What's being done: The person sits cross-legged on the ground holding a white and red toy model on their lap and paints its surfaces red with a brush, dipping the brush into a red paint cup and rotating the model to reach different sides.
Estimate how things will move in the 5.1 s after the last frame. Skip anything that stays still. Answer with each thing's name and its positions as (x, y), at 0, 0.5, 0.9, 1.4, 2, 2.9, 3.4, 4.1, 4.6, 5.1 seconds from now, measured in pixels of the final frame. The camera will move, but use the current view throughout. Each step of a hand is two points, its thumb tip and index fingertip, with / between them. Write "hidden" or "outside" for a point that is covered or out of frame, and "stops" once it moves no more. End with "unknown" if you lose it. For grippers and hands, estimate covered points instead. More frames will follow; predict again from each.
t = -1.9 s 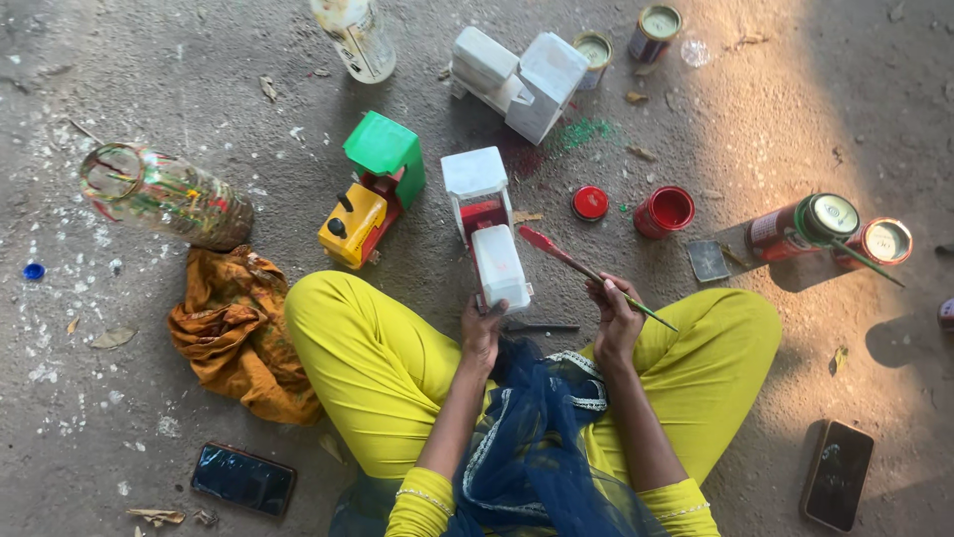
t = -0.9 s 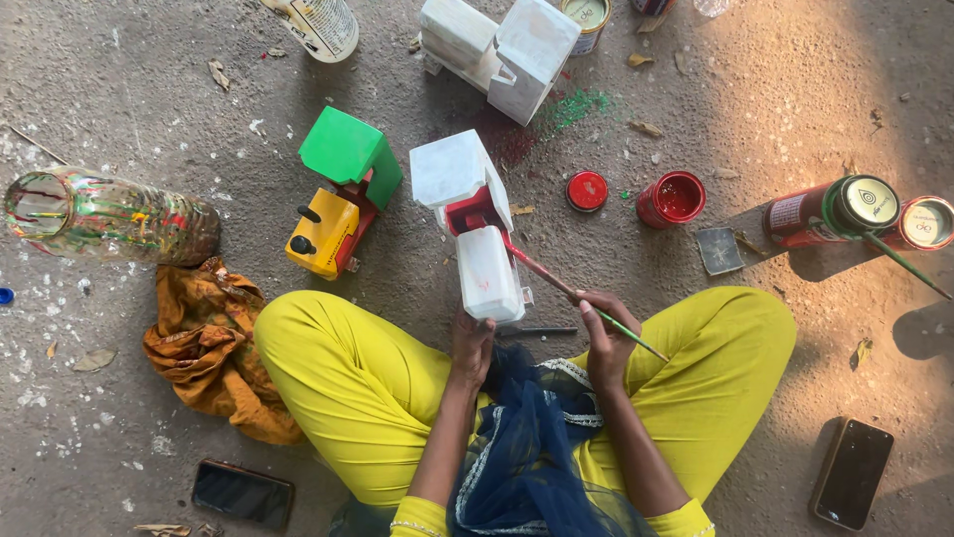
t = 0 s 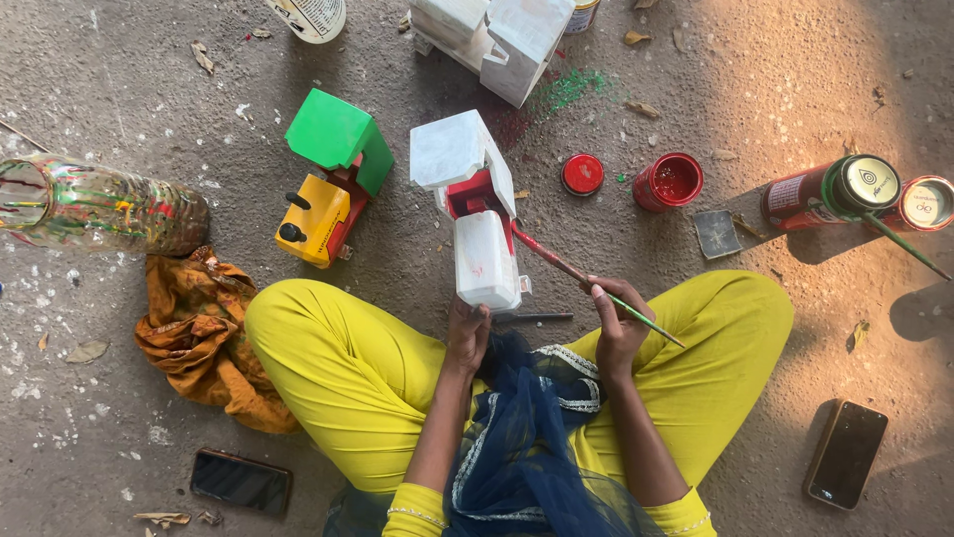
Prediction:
paintbrush with red bristles and green end: (596, 286) (630, 297) (604, 297) (580, 310) (571, 312) (576, 313) (628, 330) (621, 327) (626, 337) (624, 345)
right hand: (598, 290)/(592, 282) (636, 301)/(631, 292) (626, 308)/(615, 292) (596, 313)/(586, 305) (583, 314)/(575, 306) (586, 316)/(578, 309) (638, 332)/(630, 324) (626, 329)/(619, 320) (629, 338)/(622, 331) (624, 342)/(615, 335)

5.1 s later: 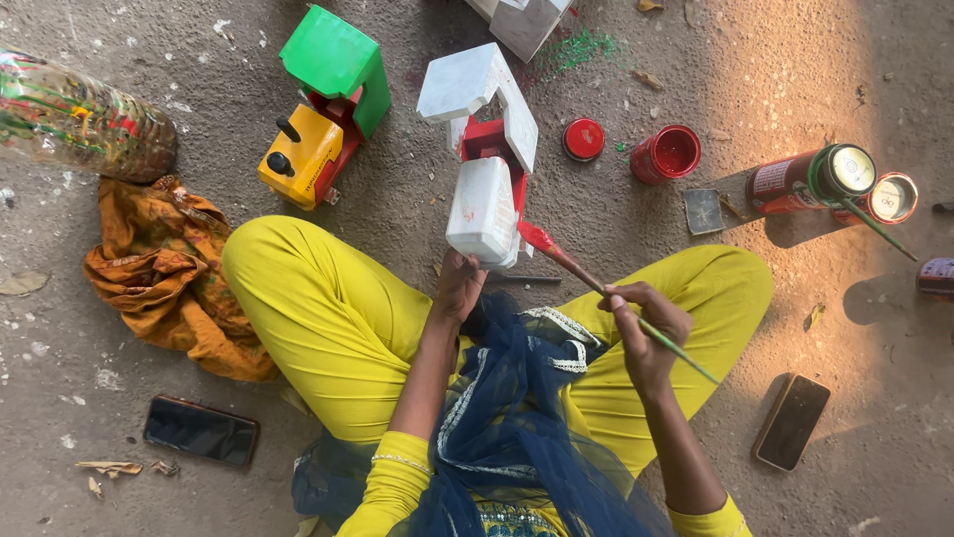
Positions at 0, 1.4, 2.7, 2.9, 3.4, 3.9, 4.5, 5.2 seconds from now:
paintbrush with red bristles and green end: (617, 300) (616, 283) (625, 282) (633, 285) (701, 240) (703, 225) (695, 238) (690, 241)
right hand: (617, 297)/(609, 290) (621, 283)/(614, 276) (623, 278)/(617, 270) (631, 285)/(624, 277) (708, 232)/(703, 226) (709, 204)/(704, 201) (702, 221)/(698, 220) (694, 227)/(697, 214)

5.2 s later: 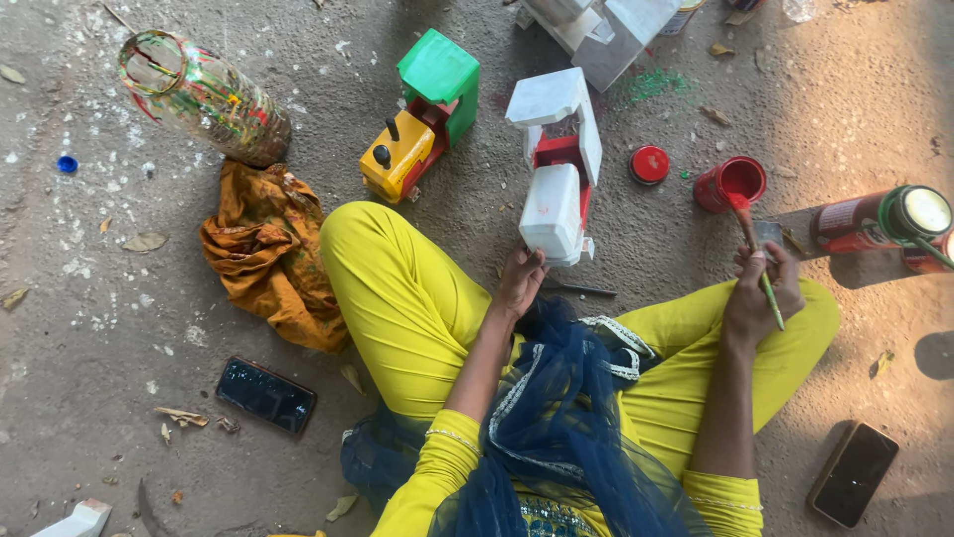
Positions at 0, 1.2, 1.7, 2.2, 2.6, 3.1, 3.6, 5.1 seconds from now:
white and red toy tractor: (556, 164) (564, 163) (567, 162) (573, 165) stops
paintbrush with red bristles and green end: (759, 260) (790, 288) (691, 312) (681, 305) (696, 302) (685, 316) (688, 314) (699, 316)
right hand: (764, 246)/(767, 234) (809, 294)/(801, 276) (717, 328)/(704, 309) (705, 321)/(692, 304) (719, 319)/(705, 302) (707, 328)/(691, 312) (707, 327)/(693, 311) (713, 324)/(701, 308)

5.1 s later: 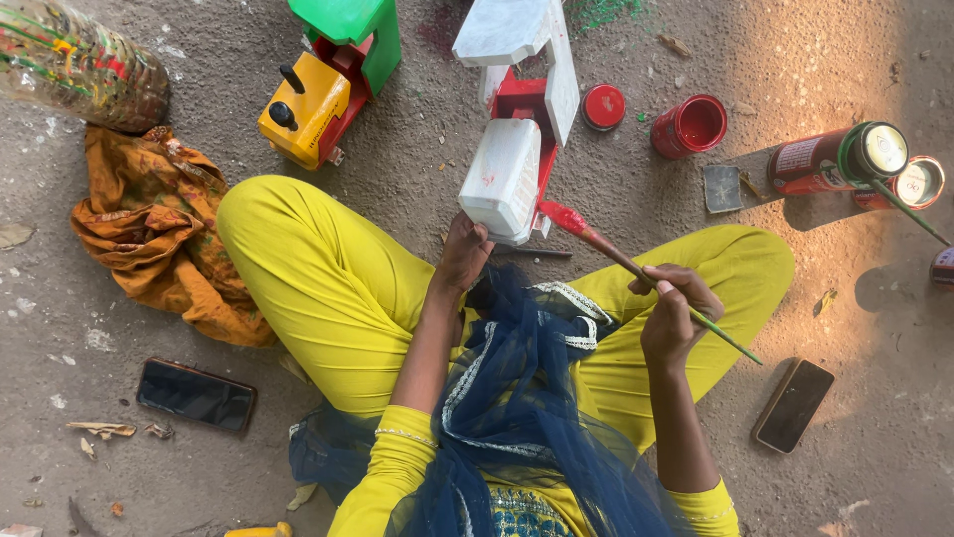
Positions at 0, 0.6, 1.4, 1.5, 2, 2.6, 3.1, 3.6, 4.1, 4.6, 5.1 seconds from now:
white and red toy tractor: (516, 118) (516, 117) (514, 118) (513, 119) (513, 118) (506, 110) (491, 113) stops
paintbrush with red bristles and green end: (650, 282) (658, 286) (644, 315) (647, 309) (649, 316) (650, 310) (619, 300) (611, 290) (621, 292) (614, 304) (633, 290)
right hand: (664, 290)/(653, 273) (673, 296)/(661, 279) (661, 326)/(650, 310) (666, 323)/(656, 305) (670, 332)/(660, 313) (673, 328)/(661, 308) (650, 317)/(635, 298) (642, 306)/(625, 290) (640, 311)/(633, 292) (627, 317)/(619, 298) (662, 308)/(650, 290)

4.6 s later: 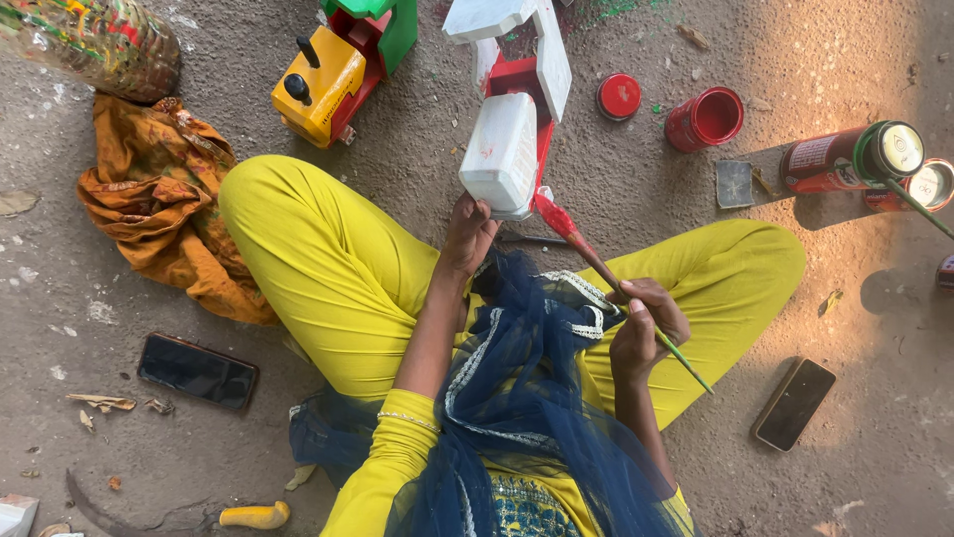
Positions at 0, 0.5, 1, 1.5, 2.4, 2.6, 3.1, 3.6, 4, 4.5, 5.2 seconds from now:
white and red toy tractor: (510, 94) (515, 97) (528, 101) (530, 102) (536, 106) stops
paintbrush with red bristles and green end: (623, 294) (642, 280) (649, 258) (649, 256) (671, 237) (670, 238) (670, 241) (659, 253) (671, 245) (666, 248) (676, 257)
left hand: (486, 187)/(504, 157) (489, 192)/(506, 156) (496, 194)/(510, 163) (500, 194)/(508, 170) stops
right hand: (636, 307)/(628, 287) (670, 299)/(659, 282) (683, 270)/(664, 256) (682, 266)/(665, 254) (694, 249)/(684, 234) (693, 251)/(683, 236) (694, 256)/(683, 241) (681, 263)/(667, 248) (693, 255)/(681, 241) (684, 256)/(672, 240) (693, 263)/(679, 248)

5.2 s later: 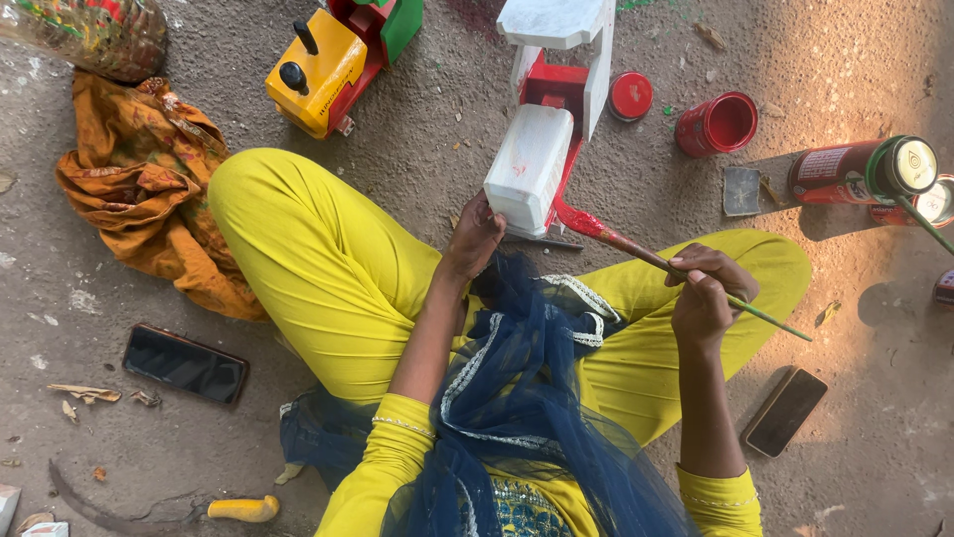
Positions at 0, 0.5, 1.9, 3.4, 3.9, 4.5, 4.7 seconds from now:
white and red toy tractor: (547, 104) (548, 104) (547, 104) (527, 97) (543, 105) stops
paintbrush with red bristles and green end: (680, 272) (686, 278) (707, 285) (640, 240) (613, 236) (584, 237) (583, 236)
right hand: (697, 279)/(683, 262) (700, 284)/(682, 268) (736, 294)/(718, 280) (648, 253)/(648, 231) (613, 234)/(610, 217) (580, 232)/(584, 215) (577, 229)/(584, 210)

